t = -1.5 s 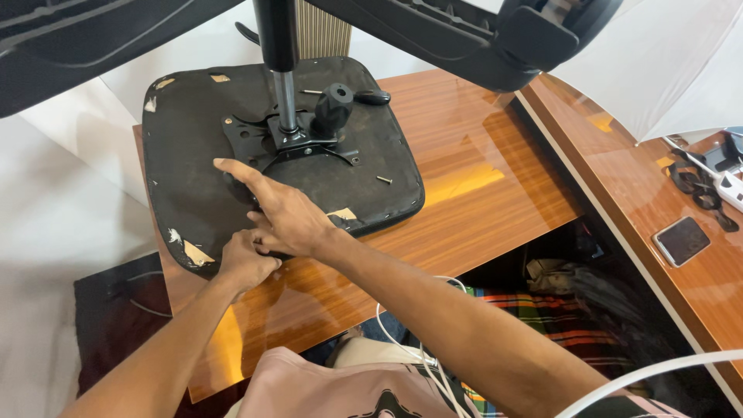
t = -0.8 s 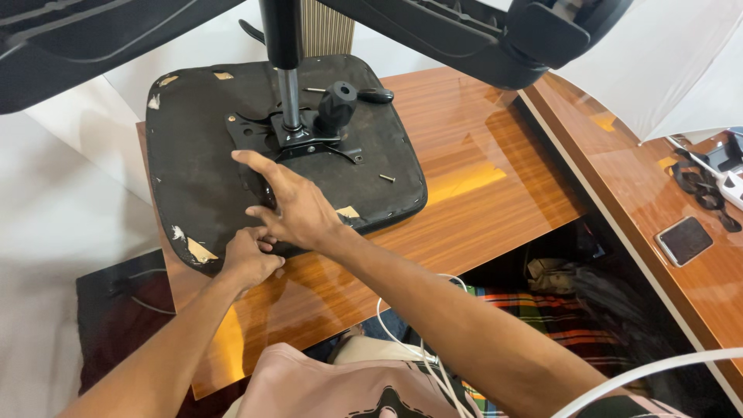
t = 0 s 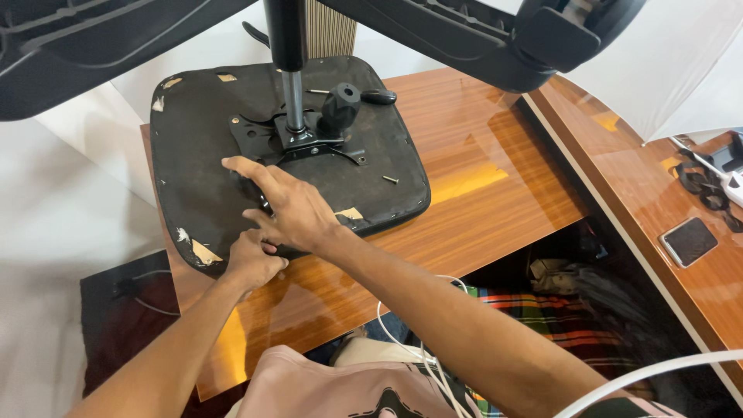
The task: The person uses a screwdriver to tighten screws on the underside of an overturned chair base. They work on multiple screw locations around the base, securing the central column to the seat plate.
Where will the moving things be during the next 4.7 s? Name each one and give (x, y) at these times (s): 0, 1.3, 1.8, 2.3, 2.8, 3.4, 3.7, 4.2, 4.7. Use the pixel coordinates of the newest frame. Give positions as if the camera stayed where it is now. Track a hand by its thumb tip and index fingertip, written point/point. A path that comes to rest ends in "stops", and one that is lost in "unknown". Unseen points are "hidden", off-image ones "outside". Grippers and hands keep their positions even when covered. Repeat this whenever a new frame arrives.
black-handled screwdriver: (265, 204) (274, 199) (281, 198) (274, 205) (276, 211) (268, 212) (260, 213) (260, 214) (261, 222)
left hand: (284, 263)/(275, 244) (284, 266)/(282, 236) (284, 263)/(280, 235) (284, 265)/(276, 238) (284, 244)/(271, 249) (282, 247)/(268, 242) stops
right hand: (253, 219)/(231, 158) (270, 213)/(244, 153) (266, 213)/(257, 149) (268, 217)/(246, 158) (273, 240)/(243, 163) (272, 227)/(236, 172) (254, 232)/(228, 176) (258, 232)/(221, 177) (254, 236)/(228, 184)

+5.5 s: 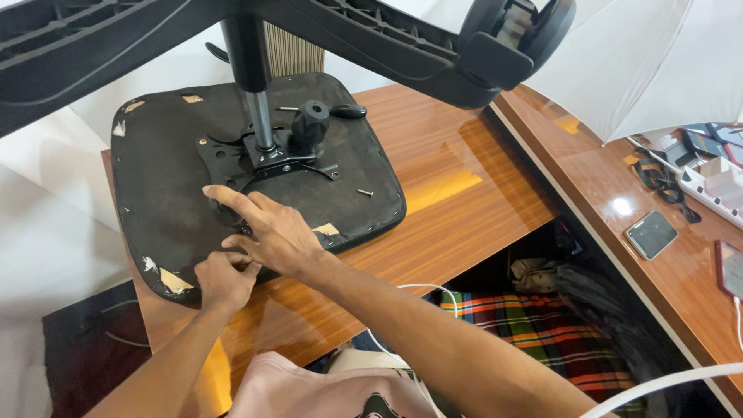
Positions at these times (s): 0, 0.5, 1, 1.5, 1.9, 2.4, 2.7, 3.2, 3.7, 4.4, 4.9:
black-handled screwdriver: (243, 229) (235, 231) (247, 227) (237, 232) (235, 228) (239, 241) (236, 235) (244, 226) (231, 238) (237, 235) (242, 241)
right hand: (229, 247)/(210, 187) (224, 249)/(195, 194) (234, 241)/(221, 189) (233, 250)/(198, 196) (227, 247)/(199, 195) (227, 253)/(201, 208) (227, 250)/(196, 197) (227, 243)/(207, 184) (239, 248)/(187, 202) (232, 252)/(201, 198) (234, 256)/(209, 206)

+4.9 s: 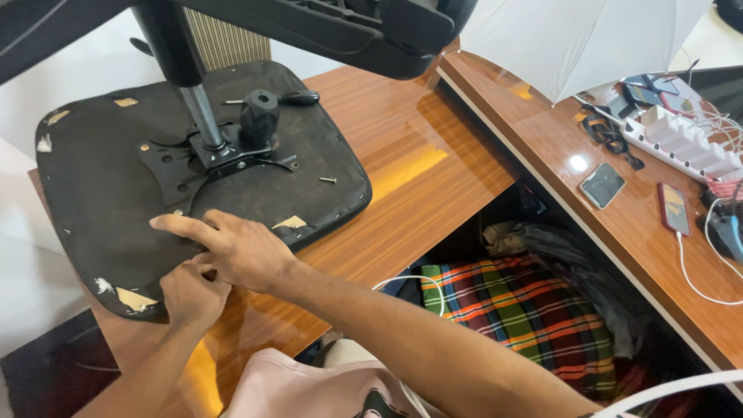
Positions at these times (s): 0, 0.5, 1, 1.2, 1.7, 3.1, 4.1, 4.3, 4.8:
black-handled screwdriver: (200, 248) (198, 264) (195, 246) (195, 236) (187, 234) (177, 239) (184, 236) (179, 223) (184, 224)
left hand: (230, 271)/(224, 265) (216, 266)/(212, 265) (219, 271)/(215, 266) (220, 268)/(215, 265) (227, 265)/(218, 273) (218, 266)/(209, 262) (227, 273)/(218, 273) (224, 278)/(217, 262) (225, 279)/(219, 265)
right hand: (193, 265)/(155, 216) (183, 270)/(144, 229) (184, 267)/(146, 212) (186, 256)/(155, 199) (191, 257)/(139, 197) (172, 258)/(123, 203) (185, 255)/(131, 195) (186, 235)/(137, 179) (183, 236)/(134, 179)

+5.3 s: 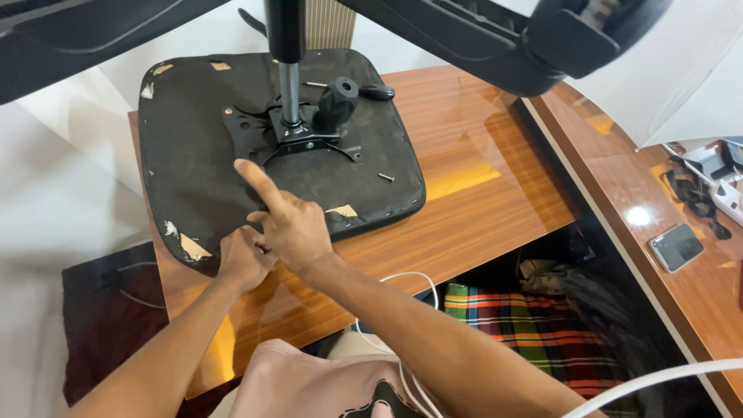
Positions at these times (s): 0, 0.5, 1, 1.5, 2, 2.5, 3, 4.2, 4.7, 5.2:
black-handled screwdriver: (260, 207) (267, 207) (242, 212) (384, 171) (387, 176) (377, 188) (377, 185) (382, 189) (380, 188) (371, 190)
left hand: (275, 253)/(266, 257) (276, 253)/(271, 246) (276, 248)/(270, 245) (283, 271)/(279, 236) (324, 282)/(341, 229) (328, 275)/(340, 233) (330, 273)/(342, 233) (327, 274)/(342, 232) (325, 270)/(344, 231) (321, 268)/(342, 232)
right hand: (256, 220)/(244, 164) (268, 221)/(245, 168) (252, 229)/(215, 177) (373, 172)/(410, 118) (380, 181)/(411, 129) (378, 192)/(392, 148) (379, 159)/(385, 138) (404, 173)/(392, 151) (397, 170)/(389, 139) (387, 170)/(372, 149)

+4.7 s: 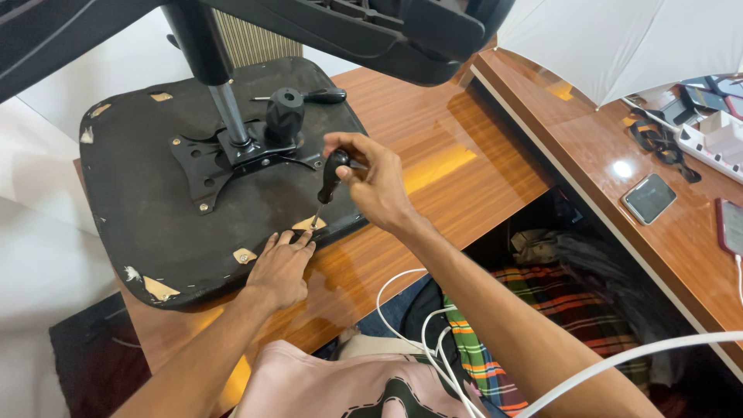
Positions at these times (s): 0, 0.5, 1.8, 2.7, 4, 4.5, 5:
black-handled screwdriver: (325, 194) (317, 197) (311, 201) (307, 192) (297, 194) stops
left hand: (294, 284)/(309, 241) (289, 283)/(307, 242) (293, 271)/(302, 241) (295, 280)/(307, 233) (311, 277)/(310, 250) stops
right hand: (340, 173)/(326, 143) (330, 175)/(311, 156) (334, 189)/(298, 156) (295, 189)/(295, 151) (285, 210)/(270, 150) (293, 218)/(275, 151) (286, 205)/(272, 149)

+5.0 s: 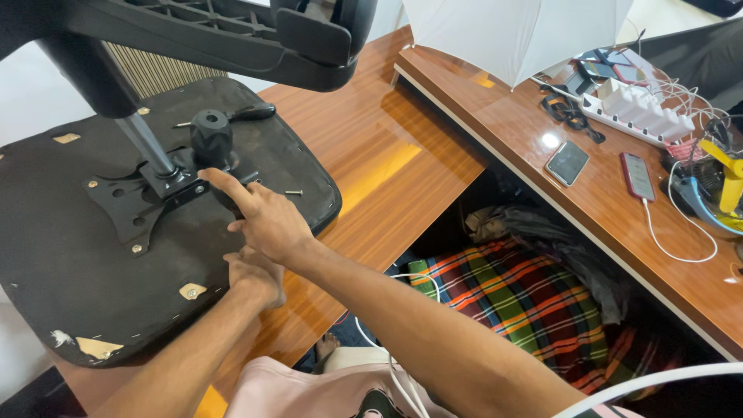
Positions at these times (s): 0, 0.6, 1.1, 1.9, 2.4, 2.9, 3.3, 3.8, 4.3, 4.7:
black office chair: (165, 168) (165, 168) (165, 168) (165, 168) (165, 168) (165, 168) (165, 168) (165, 168) (201, 164) (206, 191)
black-handled screwdriver: (238, 211) (238, 212) (244, 216) (253, 207) (251, 206) (272, 206) (296, 168) (373, 204) (370, 242) (365, 286)
left hand: (270, 294)/(268, 260) (271, 297)/(268, 266) (266, 307)/(267, 253) (263, 311)/(269, 254) (264, 311)/(268, 254) (264, 312)/(269, 253) (266, 311)/(268, 264) (198, 329)/(171, 327) (155, 332)/(140, 324) (172, 320)/(143, 328)
right hand: (232, 227)/(204, 171) (235, 226)/(199, 172) (247, 229)/(210, 175) (251, 217)/(225, 154) (246, 219)/(227, 157) (258, 211)/(263, 145) (294, 180)/(291, 118) (336, 185)/(354, 192) (338, 221)/(354, 229) (325, 271)/(344, 280)

